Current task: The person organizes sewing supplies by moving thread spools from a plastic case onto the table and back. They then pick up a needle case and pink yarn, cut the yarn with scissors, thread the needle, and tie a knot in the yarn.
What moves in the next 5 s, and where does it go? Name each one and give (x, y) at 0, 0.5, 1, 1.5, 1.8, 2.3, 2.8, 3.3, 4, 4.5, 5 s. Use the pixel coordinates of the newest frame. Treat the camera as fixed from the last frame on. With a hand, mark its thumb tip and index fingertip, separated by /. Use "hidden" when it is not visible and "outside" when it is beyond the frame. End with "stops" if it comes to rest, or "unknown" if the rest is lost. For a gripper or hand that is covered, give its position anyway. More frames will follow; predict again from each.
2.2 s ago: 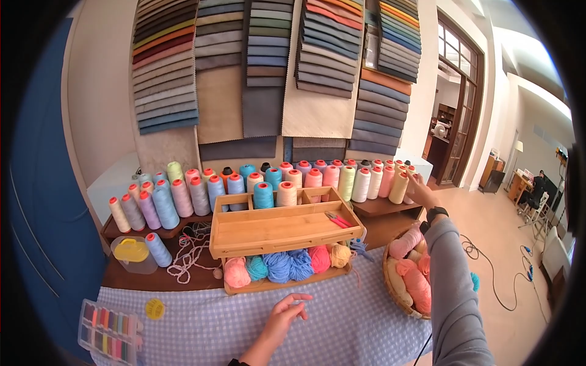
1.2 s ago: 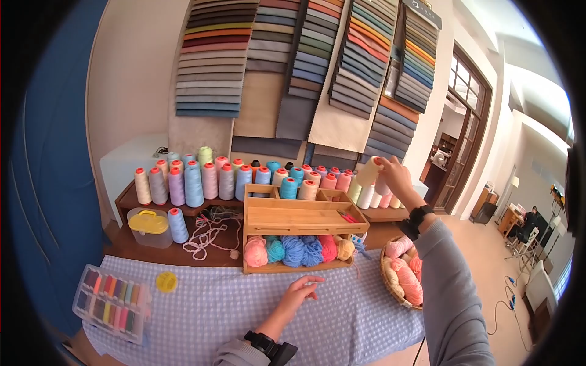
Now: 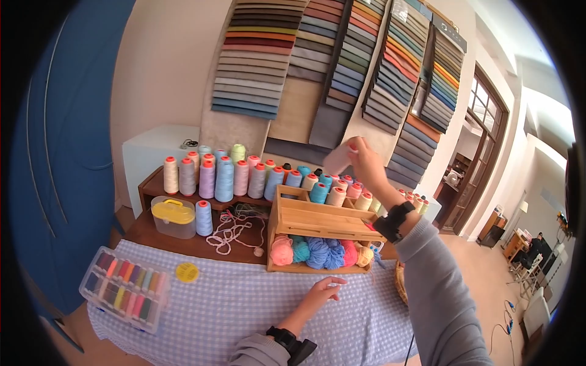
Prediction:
pale pink thread spool: (337, 160) (298, 191) stops
lavender thread spool: (207, 180) (207, 180) (207, 180) (207, 180) (207, 180) (207, 180) (207, 180) hidden hidden hidden (255, 184)
large sky blue thread spool: (224, 179) (224, 179) (224, 179) (224, 179) (224, 179) (224, 179) (224, 179) (224, 179) (224, 179) (224, 179) (241, 175)
left hand: (340, 288)/(345, 284) (340, 289)/(345, 284) (336, 286)/(340, 281) (325, 277)/(323, 270) (326, 279)/(322, 267) (322, 275)/(315, 262) (259, 203)/(254, 185) (223, 189)/(224, 159) (221, 190)/(226, 163) (229, 193)/(232, 170) (236, 180)/(231, 164)
right hand: (351, 154)/(351, 146) (303, 189)/(298, 180) (384, 207)/(380, 205) (333, 275)/(327, 273) (330, 278)/(324, 277) (331, 279)/(324, 278) stops

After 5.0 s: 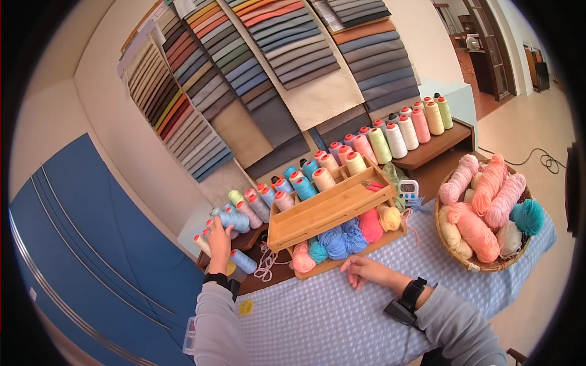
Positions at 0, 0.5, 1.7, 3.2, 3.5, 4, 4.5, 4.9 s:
lavender thread spool: (229, 231) (281, 220) (270, 213) stops
large sky blue thread spool: (233, 221) (280, 201) (286, 199) stops
periwinkle blue thread spool: (244, 262) (244, 262) (244, 262) (281, 179) (315, 195) stops
left hand: (233, 227)/(221, 219) (268, 205)/(255, 200) (244, 205)/(234, 183) (263, 193)/(258, 170) (309, 193)/(311, 175) (302, 192)/(304, 175) (219, 225)/(215, 214) (214, 257)/(202, 240)

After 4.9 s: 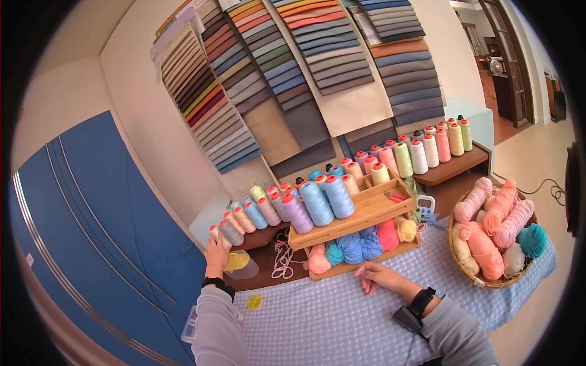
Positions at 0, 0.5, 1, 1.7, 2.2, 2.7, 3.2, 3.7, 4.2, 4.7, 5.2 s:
cream thread spool: (219, 236) (217, 236) hidden hidden hidden (394, 202) (392, 197) (397, 195) (398, 181) stops
grey thread spool: (232, 233) (232, 233) (233, 235) (248, 165) (380, 181) (380, 185) (378, 181) stops
red thread snips: (396, 197) (396, 197) (396, 197) (396, 197) (396, 197) (396, 197) (396, 197) (396, 197) (396, 197) (399, 188) (403, 179)
left hand: (229, 248)/(219, 231) (228, 241)/(220, 222) (229, 240)/(223, 228) (242, 181)/(230, 174) (373, 185)/(362, 169) (378, 182)/(366, 166) (363, 187)/(365, 158) (366, 190)/(369, 162) (396, 192)/(401, 183) (396, 199)/(405, 192) (405, 187)/(410, 177)

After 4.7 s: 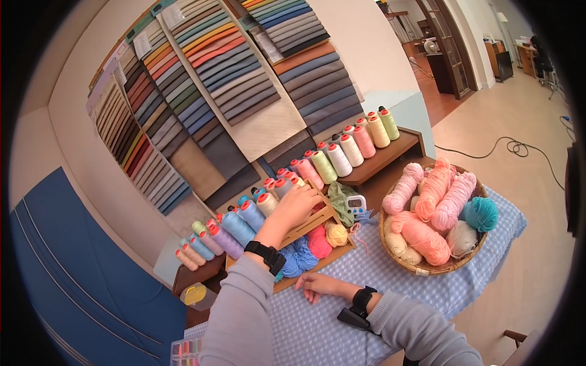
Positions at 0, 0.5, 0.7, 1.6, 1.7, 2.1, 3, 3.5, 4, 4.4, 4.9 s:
cream thread spool: (268, 205) (268, 205) (268, 205) (281, 212) (277, 207) stops
red thread snips: (315, 199) (314, 190) (329, 207) (376, 263) stops
left hand: (313, 210)/(320, 202) (314, 198)/(315, 188) (355, 233)/(356, 228) (281, 220)/(270, 186) (283, 220)/(272, 187) (293, 290)/(293, 277) (282, 294)/(294, 282) (297, 301)/(301, 285) (292, 296)/(295, 287) (297, 299)/(300, 292) (296, 305)/(302, 296)
right hand: (303, 285)/(296, 288) (303, 286)/(296, 288) (302, 284)/(298, 288) (305, 287)/(297, 288) (305, 286)/(297, 288) (302, 286)/(298, 287) (293, 310)/(292, 294) (298, 311)/(301, 304) (292, 302)/(298, 301) (310, 194)/(321, 194) (343, 164)/(325, 149)

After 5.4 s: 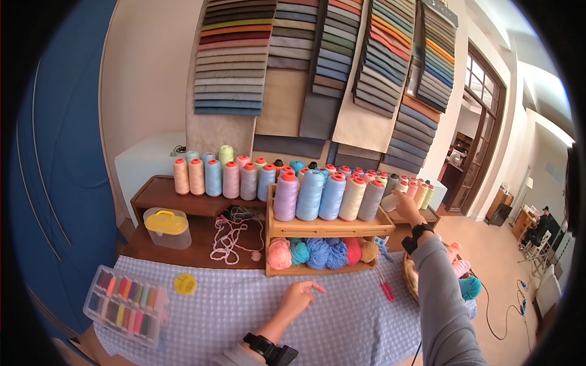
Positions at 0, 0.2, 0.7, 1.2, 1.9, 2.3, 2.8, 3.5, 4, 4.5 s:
white thread spool: (391, 201) (399, 208) (404, 233) stops
left hand: (307, 295)/(323, 292) (310, 297)/(323, 292) (309, 297)/(323, 292) (310, 297)/(322, 291) (314, 284)/(319, 279) (303, 271)/(323, 279) (311, 275)/(330, 282) (311, 275)/(328, 284) (308, 273)/(323, 284) (312, 274)/(322, 282)
right hand: (399, 204)/(394, 192) (407, 205)/(403, 195) (411, 226)/(406, 217) (402, 225)/(403, 221) (321, 294)/(312, 297) (319, 301)/(311, 292) (312, 307)/(311, 296) (311, 312)/(312, 302) (313, 313)/(307, 296) (315, 309)/(308, 291)

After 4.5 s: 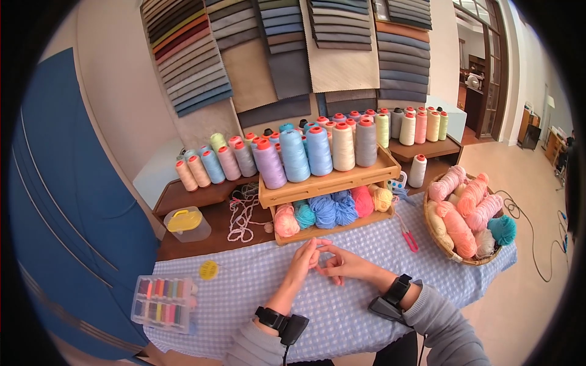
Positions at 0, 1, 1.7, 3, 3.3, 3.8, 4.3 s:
left hand: (312, 237)/(329, 243) (183, 268)/(196, 271) (134, 314)/(133, 314) (131, 302)/(137, 312) (136, 303)/(141, 319) (131, 305)/(145, 323) (132, 306)/(142, 325)
right hand: (322, 274)/(316, 255) (327, 265)/(318, 257) (329, 263)/(318, 261) unknown

